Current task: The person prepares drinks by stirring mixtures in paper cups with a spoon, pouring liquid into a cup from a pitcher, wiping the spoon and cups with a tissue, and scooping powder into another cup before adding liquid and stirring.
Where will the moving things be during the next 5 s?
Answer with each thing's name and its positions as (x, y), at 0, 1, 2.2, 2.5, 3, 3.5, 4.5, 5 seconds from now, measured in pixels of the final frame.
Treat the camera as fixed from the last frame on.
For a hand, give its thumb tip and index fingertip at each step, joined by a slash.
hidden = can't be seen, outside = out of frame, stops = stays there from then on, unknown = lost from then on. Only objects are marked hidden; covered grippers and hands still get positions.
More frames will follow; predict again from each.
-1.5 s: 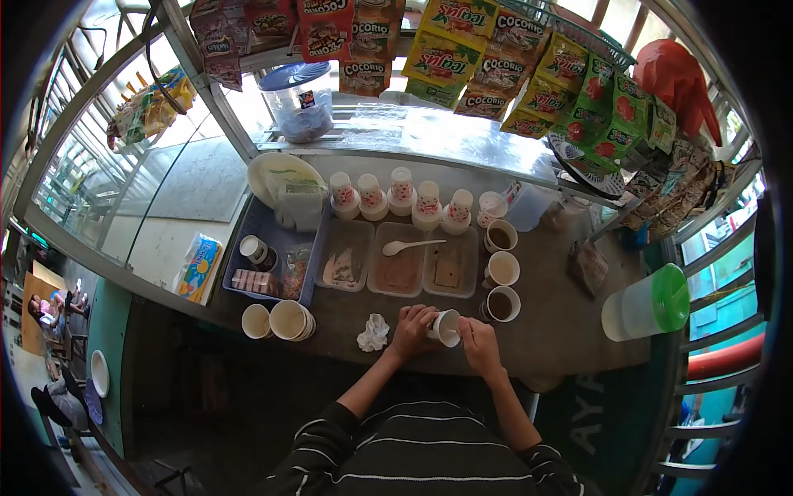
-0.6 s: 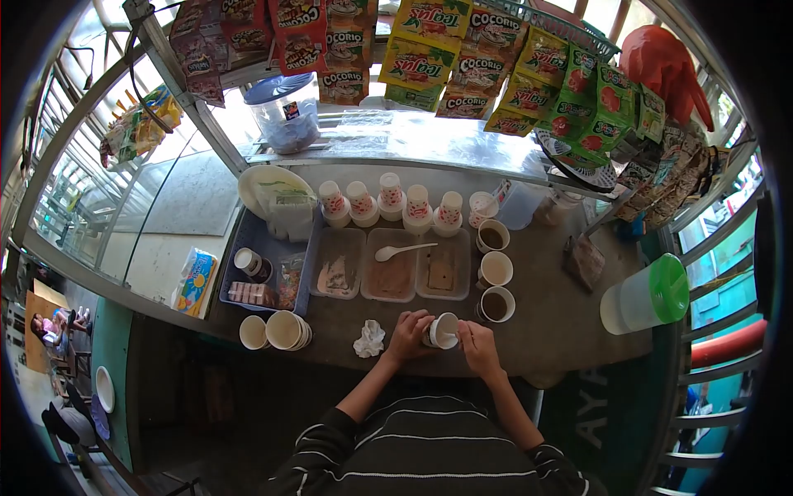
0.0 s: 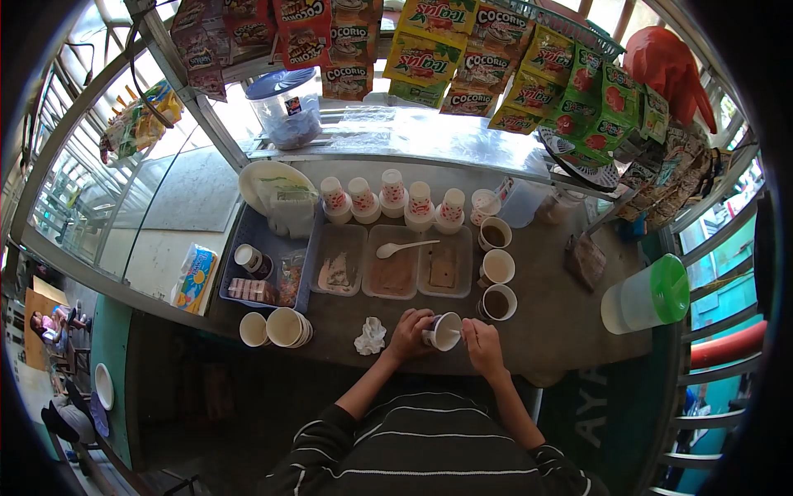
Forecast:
left hand: (439, 345)/(432, 315) (439, 336)/(429, 311) (433, 329)/(429, 317) (433, 329)/(429, 315) (434, 329)/(428, 316) (432, 329)/(429, 317) (436, 337)/(430, 311) (440, 338)/(431, 314)

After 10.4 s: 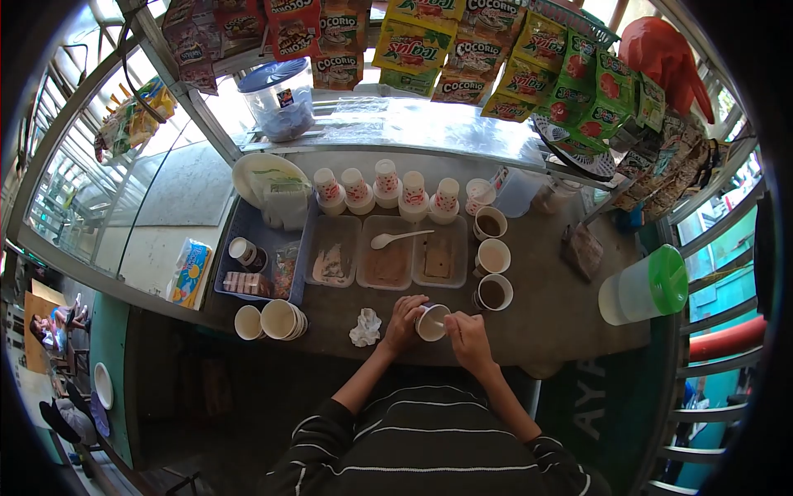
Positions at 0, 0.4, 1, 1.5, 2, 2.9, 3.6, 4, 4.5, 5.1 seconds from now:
white plastic spoon: (440, 325) (444, 325) (445, 323) (448, 318) (445, 322) (446, 312) stops
right hand: (447, 319)/(448, 331) (456, 316)/(455, 330) (456, 311)/(455, 327) (457, 307)/(455, 325) (455, 309)/(454, 325) (453, 304)/(453, 320) (455, 305)/(453, 320) (455, 307)/(452, 321) (456, 300)/(454, 318) (457, 299)/(453, 319)

